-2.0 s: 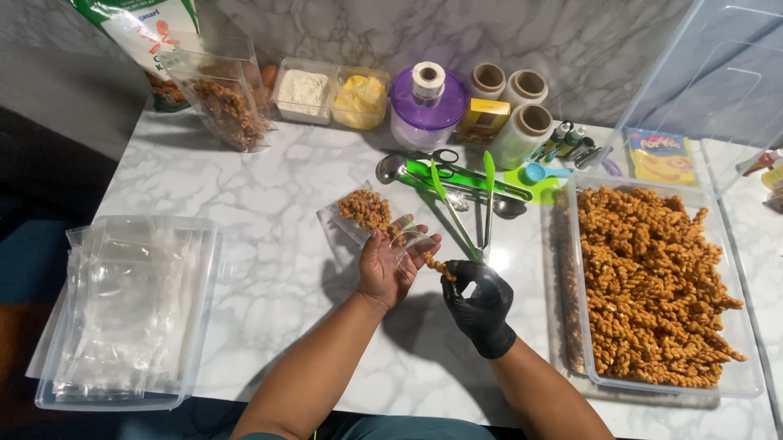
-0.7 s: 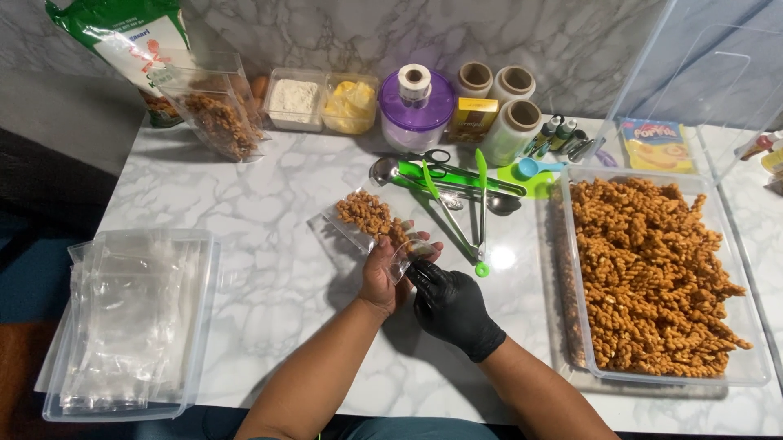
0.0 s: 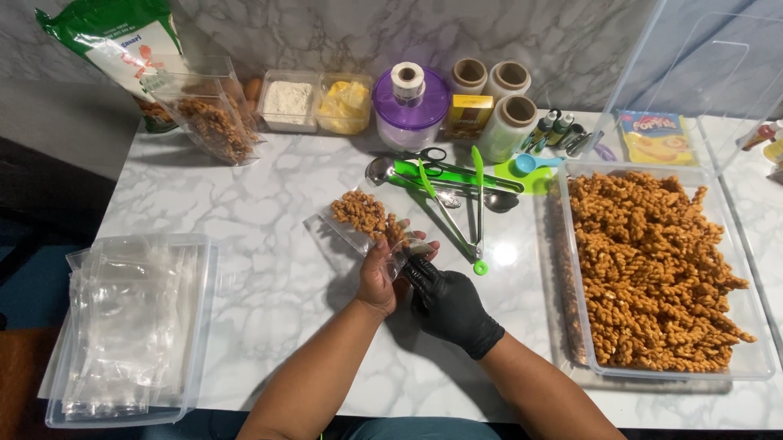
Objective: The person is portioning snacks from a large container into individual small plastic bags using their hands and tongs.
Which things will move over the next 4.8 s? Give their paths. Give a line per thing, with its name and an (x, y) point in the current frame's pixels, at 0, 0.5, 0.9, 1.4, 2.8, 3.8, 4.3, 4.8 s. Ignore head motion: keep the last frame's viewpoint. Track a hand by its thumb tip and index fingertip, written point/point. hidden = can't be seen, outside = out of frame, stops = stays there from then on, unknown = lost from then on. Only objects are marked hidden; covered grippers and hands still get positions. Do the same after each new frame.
twisted fried snack piece: hidden hidden hidden hidden (504, 261) (393, 238) hidden hidden
left hand: (381, 240)/(406, 223) (382, 242)/(406, 223) (387, 243)/(409, 226) (379, 244)/(406, 225) (375, 242)/(402, 225) (409, 254)/(403, 225) (382, 240)/(397, 222) (382, 237)/(402, 223)
right hand: (420, 293)/(406, 267) (422, 294)/(407, 270) (418, 289)/(413, 269) (434, 300)/(423, 282) (524, 266)/(526, 250) (401, 252)/(406, 242) (415, 270)/(409, 262) (411, 279)/(406, 265)

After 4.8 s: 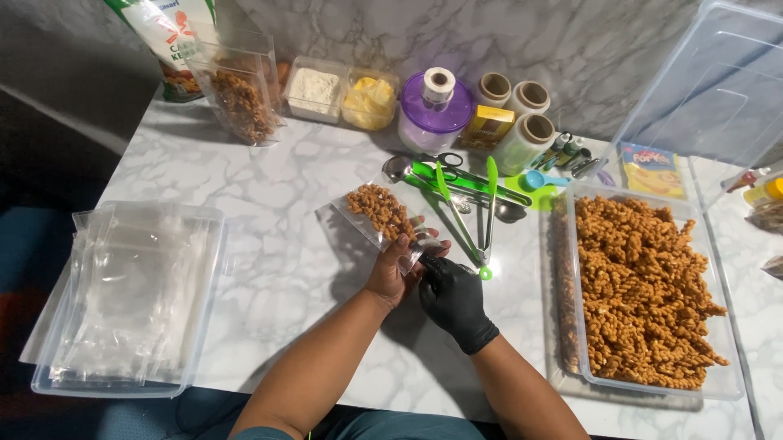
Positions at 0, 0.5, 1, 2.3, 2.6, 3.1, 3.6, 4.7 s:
small clear plastic bag of snacks: (379, 219) (378, 219) (381, 218) (385, 220) (378, 219) (389, 227) (475, 256) (435, 330)
left hand: (403, 233)/(421, 222) (396, 233)/(420, 220) (397, 237)/(420, 221) (405, 239)/(426, 224) (401, 233)/(418, 220) (432, 256)/(438, 223) (452, 383)/(500, 376) (452, 267)/(444, 282)
right hand: (425, 277)/(421, 263) (546, 260)/(549, 255) (596, 272)/(597, 256) (422, 265)/(434, 254) (430, 267)/(424, 248) (434, 259)/(432, 254) (550, 255)/(536, 250) (471, 303)/(468, 294)

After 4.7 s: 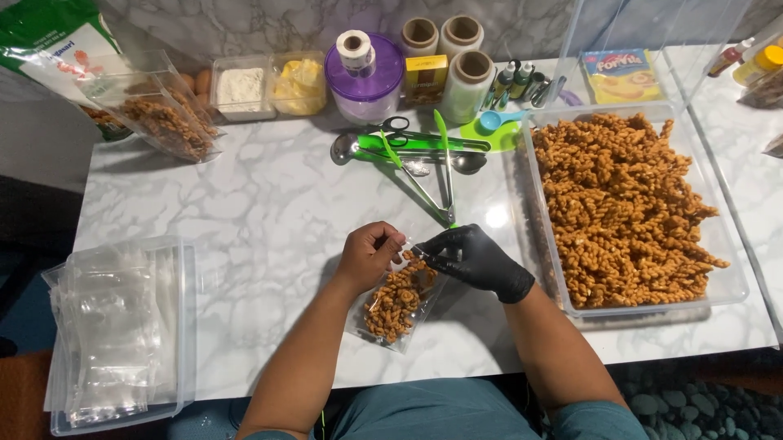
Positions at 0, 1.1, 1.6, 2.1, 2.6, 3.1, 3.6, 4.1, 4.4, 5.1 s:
small clear plastic bag of snacks: (398, 298) (335, 222) (332, 217) stops
twisted fried snack piece: hidden hidden hidden hidden hidden (478, 212) (377, 222) hidden hidden hidden
left hand: (403, 233)/(400, 248) (336, 239)/(357, 186) (336, 234)/(362, 184) (329, 227)/(363, 188) (337, 230)/(368, 190) (346, 232)/(357, 188) (358, 236)/(362, 192) (355, 232)/(362, 191) (359, 234)/(364, 190) (346, 232)/(364, 190)
right hand: (425, 264)/(423, 255) (392, 222)/(376, 222) (390, 262)/(376, 238) (470, 237)/(466, 237) (596, 176)/(589, 161) (484, 214)/(486, 202) (392, 230)/(394, 230) (395, 254)/(380, 247) (405, 263)/(379, 231) (567, 196)/(557, 175)

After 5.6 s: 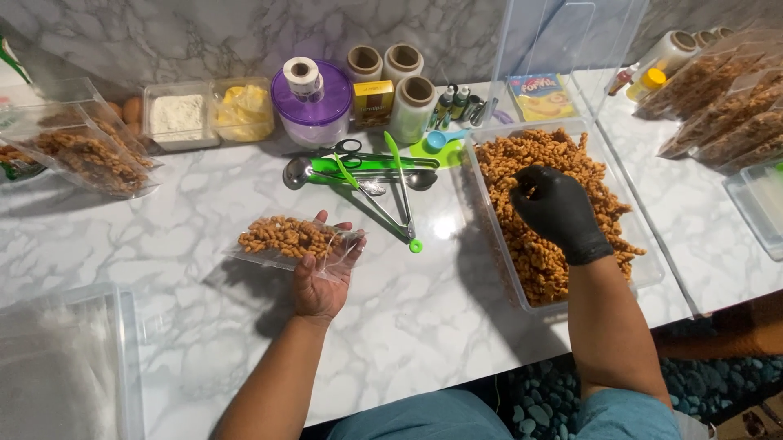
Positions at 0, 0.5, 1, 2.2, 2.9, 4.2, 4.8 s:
small clear plastic bag of snacks: (291, 242) (290, 244) (290, 243) (291, 241) (291, 245) (373, 305) (368, 313)
twisted fried snack piece: hidden (400, 246) (332, 257) hidden hidden hidden hidden
left hand: (308, 258)/(322, 214) (307, 257)/(321, 215) (315, 258)/(325, 216) (313, 255)/(326, 213) (319, 255)/(318, 209) (323, 240)/(324, 241) (356, 249)/(353, 264)
right hand: (512, 192)/(516, 176) (400, 256)/(397, 240) (352, 264)/(355, 259) (364, 277)/(338, 262) (356, 280)/(350, 258) (390, 245)/(391, 254) (383, 257)/(387, 262)

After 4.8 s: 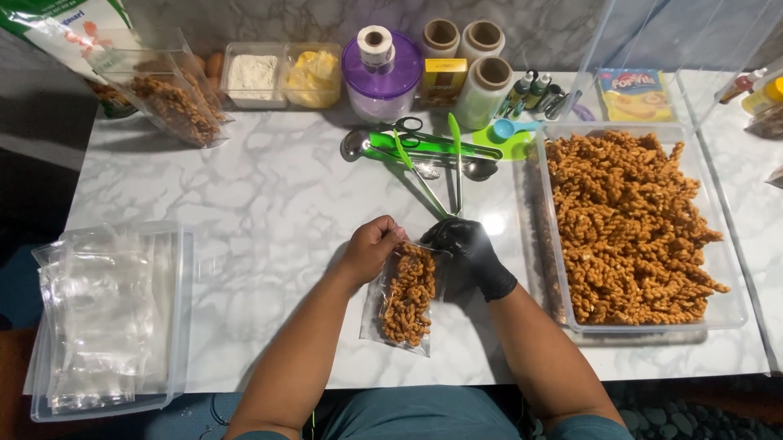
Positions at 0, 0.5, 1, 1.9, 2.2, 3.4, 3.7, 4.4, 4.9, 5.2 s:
left hand: (403, 228)/(398, 243) (397, 227)/(392, 241) (408, 228)/(403, 244) (414, 245)/(392, 224) (409, 241)/(386, 220) stops
right hand: (429, 241)/(433, 247) (429, 239)/(430, 240) (425, 256)/(423, 252) (425, 249)/(425, 246) (425, 244)/(425, 240) (425, 248)/(422, 223) (426, 248)/(422, 222) (415, 255)/(411, 229) stops

